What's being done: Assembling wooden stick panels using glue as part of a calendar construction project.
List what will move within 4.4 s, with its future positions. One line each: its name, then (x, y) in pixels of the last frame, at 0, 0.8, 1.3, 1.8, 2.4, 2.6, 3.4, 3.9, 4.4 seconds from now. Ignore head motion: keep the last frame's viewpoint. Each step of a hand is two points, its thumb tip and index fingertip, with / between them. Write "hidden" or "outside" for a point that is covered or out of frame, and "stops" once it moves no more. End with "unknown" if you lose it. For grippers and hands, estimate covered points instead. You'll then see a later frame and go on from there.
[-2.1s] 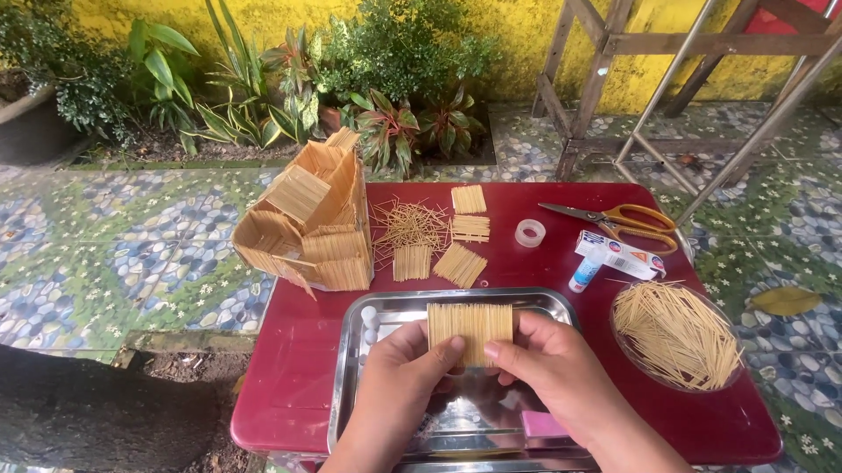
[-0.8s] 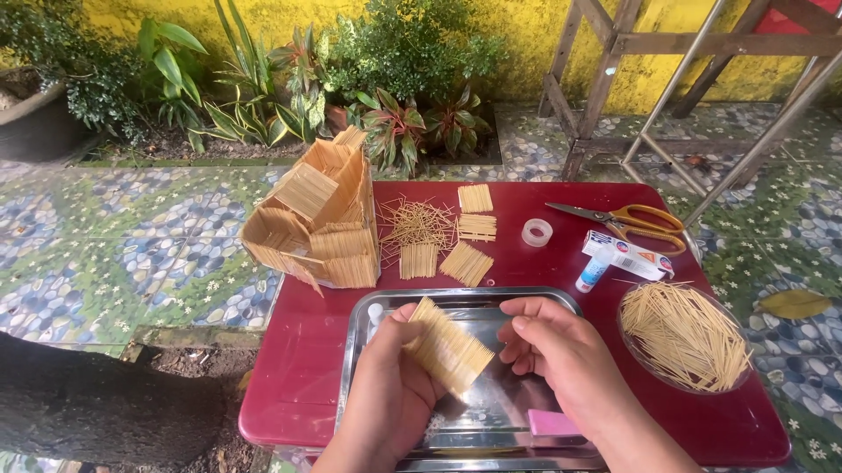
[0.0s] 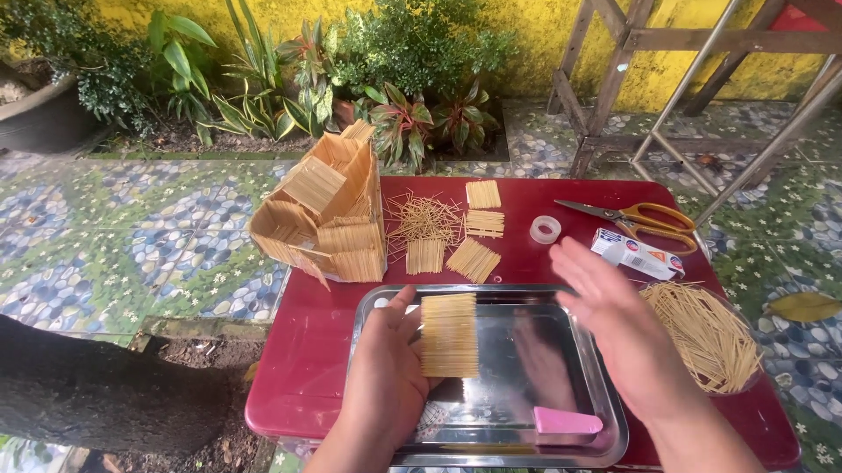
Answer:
left hand: (400, 311)/(413, 288) (396, 312)/(405, 285) (413, 300)/(405, 276) (416, 302)/(411, 276) (413, 309)/(415, 275) (414, 308)/(412, 275) (414, 305)/(410, 273) (415, 302)/(414, 269) (416, 313)/(415, 273)
right hand: (583, 311)/(544, 285) (578, 442)/(497, 383) (560, 348)/(540, 264) (554, 357)/(521, 279) (563, 373)/(525, 373) (590, 433)/(507, 383) (551, 336)/(529, 275) (555, 347)/(534, 276) (576, 299)/(591, 229)

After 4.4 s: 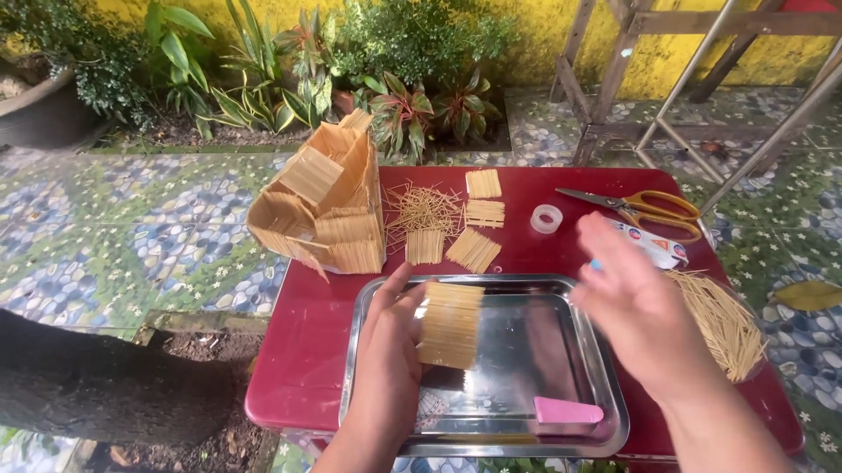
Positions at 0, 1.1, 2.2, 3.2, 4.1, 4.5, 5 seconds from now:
wooden stick panel: (450, 326) (414, 305) (422, 311) (435, 317) (445, 324) stops
clear plastic protractor: (434, 409) (434, 409) (446, 398) (504, 316) stops
left hand: (413, 304)/(413, 264) (379, 281)/(371, 249) (383, 290)/(380, 252) (430, 310)/(406, 268) (438, 315)/(418, 274) stops
right hand: (577, 288)/(593, 217) (423, 417)/(445, 406) (460, 436)/(455, 376) (524, 310)/(519, 308) (506, 320)/(508, 308) stops

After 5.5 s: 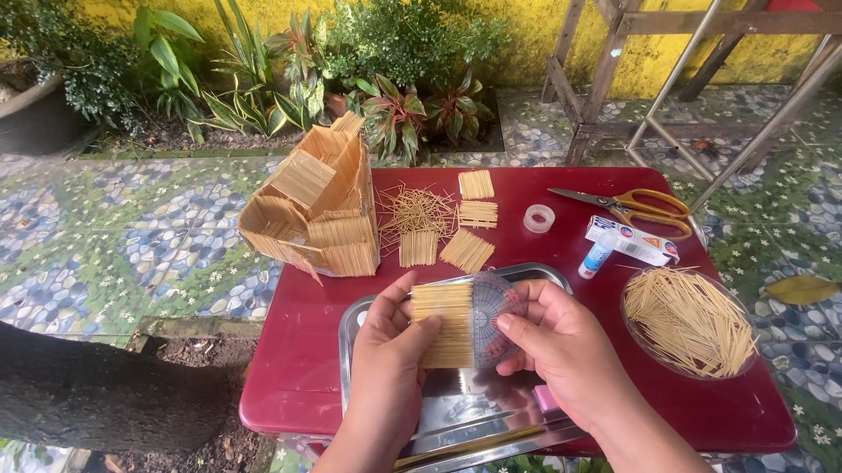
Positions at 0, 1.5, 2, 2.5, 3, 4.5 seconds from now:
wooden stick panel: (442, 326) (442, 326) (443, 326) (438, 324) (421, 310) (482, 338)
clear plastic protractor: (496, 319) (495, 321) (496, 321) (508, 326) (434, 416) (446, 415)
left hand: (436, 318)/(416, 276) (436, 319)/(419, 278) (437, 319)/(419, 278) (434, 317)/(415, 276) (418, 309)/(392, 268) (480, 334)/(483, 335)
right hand: (500, 319)/(499, 305) (499, 322)/(499, 307) (499, 320)/(500, 305) (516, 327)/(505, 307) (461, 397)/(437, 376) (495, 323)/(495, 346)

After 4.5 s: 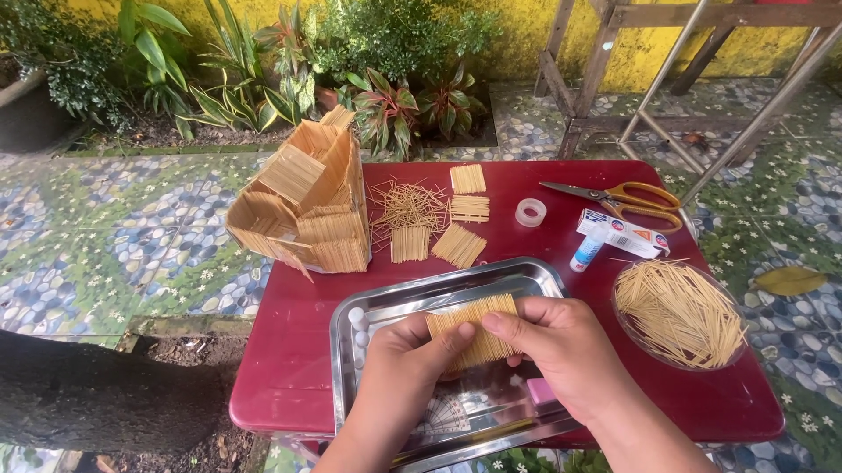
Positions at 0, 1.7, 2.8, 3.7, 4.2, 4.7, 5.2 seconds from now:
wooden stick panel: (474, 332) (411, 317) (407, 319) stops
left hand: (471, 328)/(474, 329) (404, 301)/(421, 273) stops

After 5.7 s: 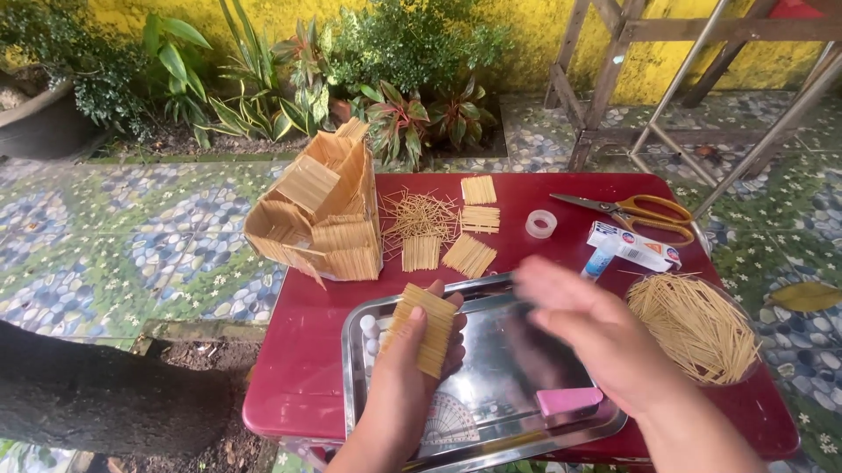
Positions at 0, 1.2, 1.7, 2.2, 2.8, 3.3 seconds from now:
right hand: (541, 340)/(506, 290) (569, 396)/(486, 371) (536, 359)/(492, 307) (591, 399)/(486, 369) (608, 417)/(508, 405) (554, 333)/(521, 296)

